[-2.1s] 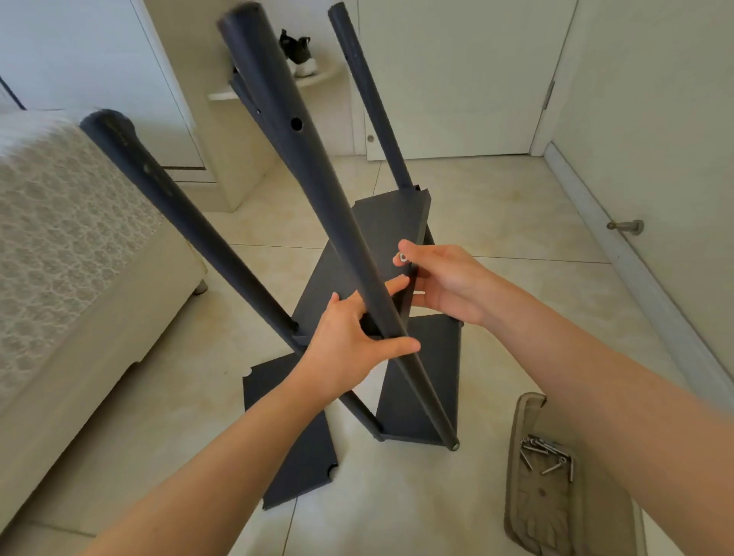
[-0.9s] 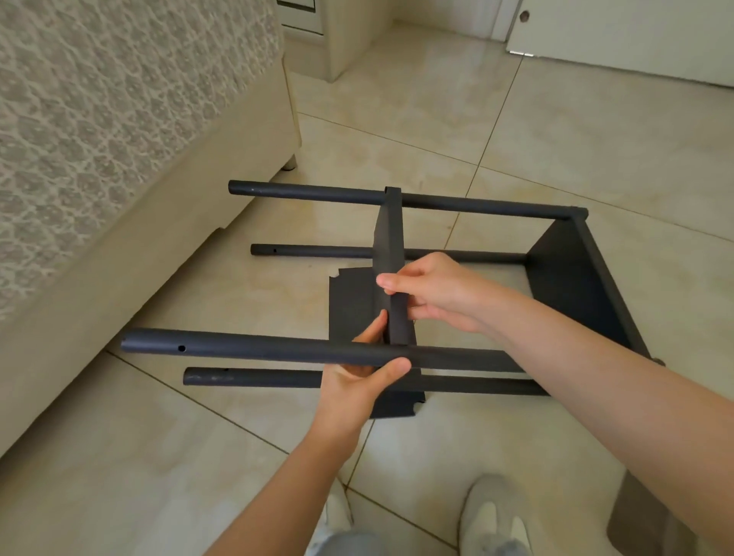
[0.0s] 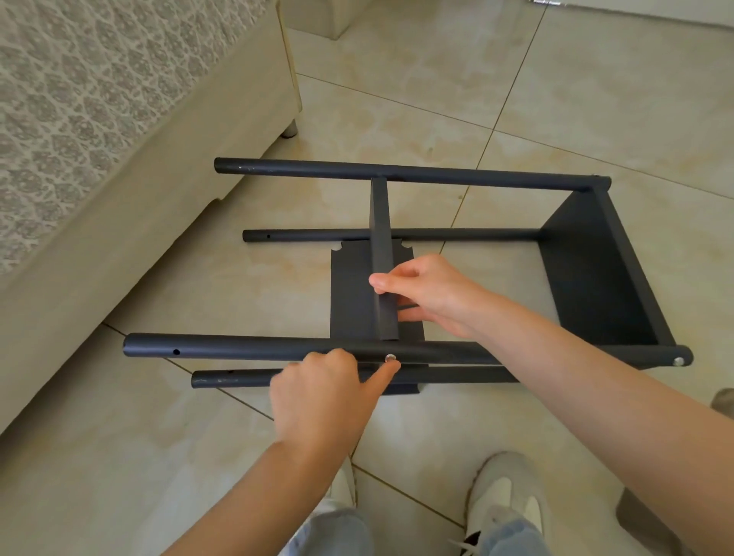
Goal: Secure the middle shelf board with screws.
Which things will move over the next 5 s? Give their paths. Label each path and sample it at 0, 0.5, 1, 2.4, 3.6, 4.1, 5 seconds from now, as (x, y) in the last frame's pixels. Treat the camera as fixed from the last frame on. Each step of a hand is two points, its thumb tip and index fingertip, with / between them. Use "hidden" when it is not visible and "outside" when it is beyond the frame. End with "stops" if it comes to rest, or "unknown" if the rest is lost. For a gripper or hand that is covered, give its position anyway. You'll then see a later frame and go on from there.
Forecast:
black four-legged shelf rack: (383, 261) (383, 257) (383, 241) (385, 240) (390, 245) stops
left hand: (400, 355)/(344, 395) (402, 356)/(390, 278) (400, 359)/(416, 295) (406, 357)/(412, 266) (402, 365)/(414, 273) stops
right hand: (368, 280)/(372, 293) (385, 272)/(384, 279) (395, 184)/(403, 185) (398, 223)/(405, 224) (393, 332)/(385, 332) (393, 337)/(386, 339) (394, 339)/(386, 342)

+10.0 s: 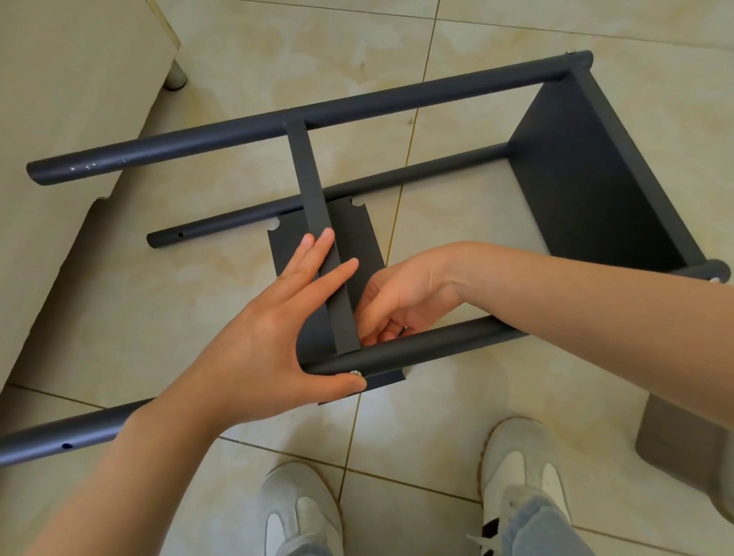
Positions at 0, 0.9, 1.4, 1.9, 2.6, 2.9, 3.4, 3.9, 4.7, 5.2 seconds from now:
black four-legged shelf rack: (318, 220) (319, 221) (319, 221) (318, 221) (319, 221) (318, 222) (319, 222) (318, 221) (318, 223) (319, 238)
left hand: (368, 389)/(368, 259) (367, 388)/(367, 259) (368, 389)/(364, 257) (373, 389)/(363, 257) (368, 386)/(364, 255) (369, 388)/(365, 255) (369, 389)/(363, 255) (367, 389)/(364, 255) (368, 389)/(363, 257) (368, 379)/(358, 272)
right hand: (355, 340)/(357, 349) (349, 338)/(351, 350) (351, 344)/(352, 360) (356, 342)/(359, 353) (355, 342)/(357, 352) (356, 341)/(359, 352) (349, 343)/(349, 357) (351, 342)/(355, 353) (354, 345)/(351, 357) (383, 340)/(367, 338)

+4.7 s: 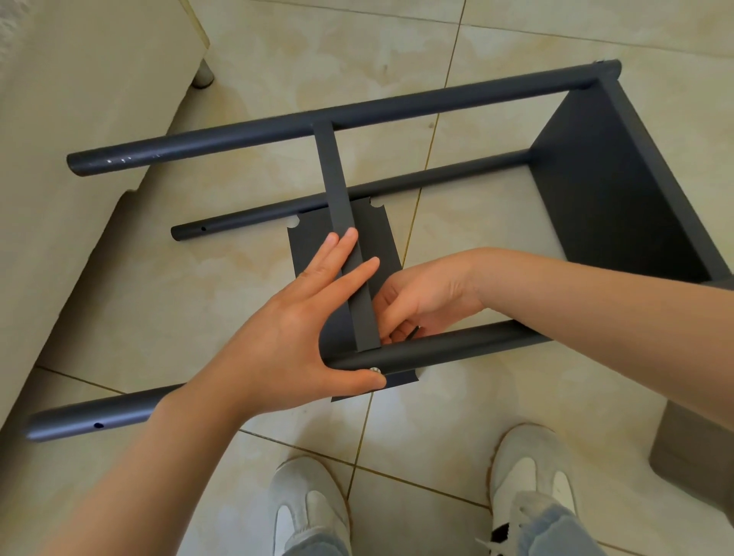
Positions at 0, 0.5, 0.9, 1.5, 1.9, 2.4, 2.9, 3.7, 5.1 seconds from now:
black four-legged shelf rack: (343, 221) (345, 236) (345, 256) (346, 252) (353, 232) outside hidden hidden hidden
left hand: (386, 386)/(386, 256) (387, 376)/(382, 270) (325, 399)/(332, 387) (305, 363)/(310, 356) (294, 314)/(295, 318) unknown
right hand: (371, 342)/(369, 354) (403, 338)/(386, 336) (431, 360)/(413, 337) (439, 350)/(425, 331) (477, 311)/(461, 294) (649, 259)/(625, 214) outside unknown

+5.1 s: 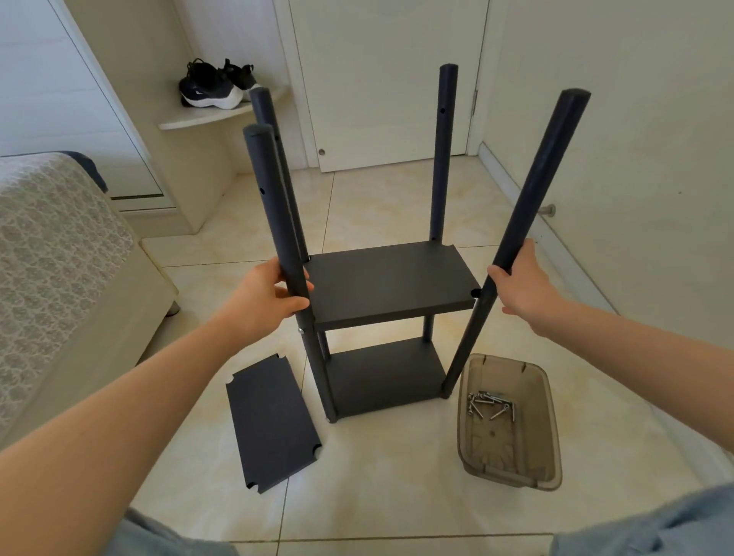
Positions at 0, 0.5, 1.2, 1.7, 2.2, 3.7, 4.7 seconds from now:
black four-legged shelf rack: (390, 283) (364, 299) (359, 312) (358, 312) (361, 313) (351, 315) (350, 313)
left hand: (300, 299)/(304, 278) (264, 316)/(266, 295) (290, 363)/(284, 376) (426, 351)/(419, 367) (436, 341)/(436, 348) (427, 352)/(412, 371) (458, 349)/(430, 331)
right hand: (493, 267)/(506, 246) (469, 286)/(480, 262) (462, 302)/(469, 284) (462, 309)/(472, 293) (469, 313)/(463, 289) (443, 316)/(435, 289) (429, 264)/(434, 247)

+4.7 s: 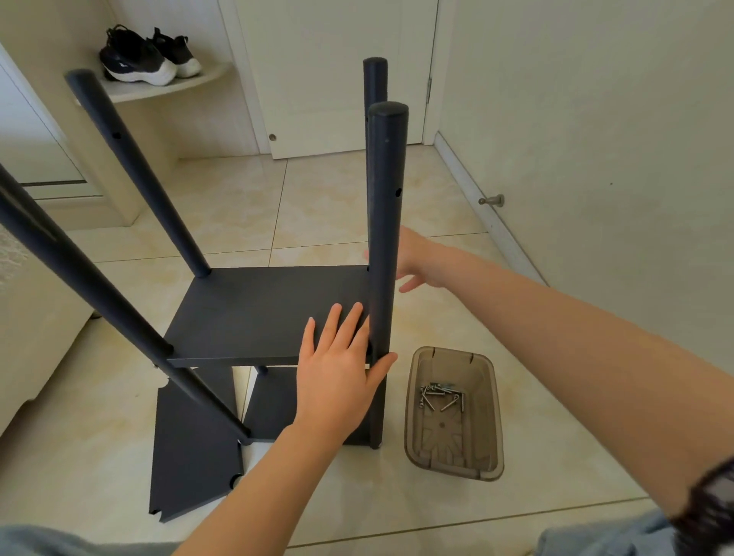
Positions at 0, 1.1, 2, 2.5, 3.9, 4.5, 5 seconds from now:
silver screw: hidden hidden hidden hidden hidden (426, 394) (421, 348)
left hand: (393, 347)/(368, 328) (390, 352)/(372, 307) (357, 343)/(360, 345) (378, 357)/(358, 342) (385, 357)/(368, 341) (383, 356)/(369, 341) (384, 351)/(368, 341)
right hand: (366, 257)/(373, 239) (396, 320)/(378, 311) (378, 320)/(367, 296) (372, 313)/(366, 285) (424, 401)/(424, 393) (441, 399)/(430, 401) (431, 346)/(433, 343)

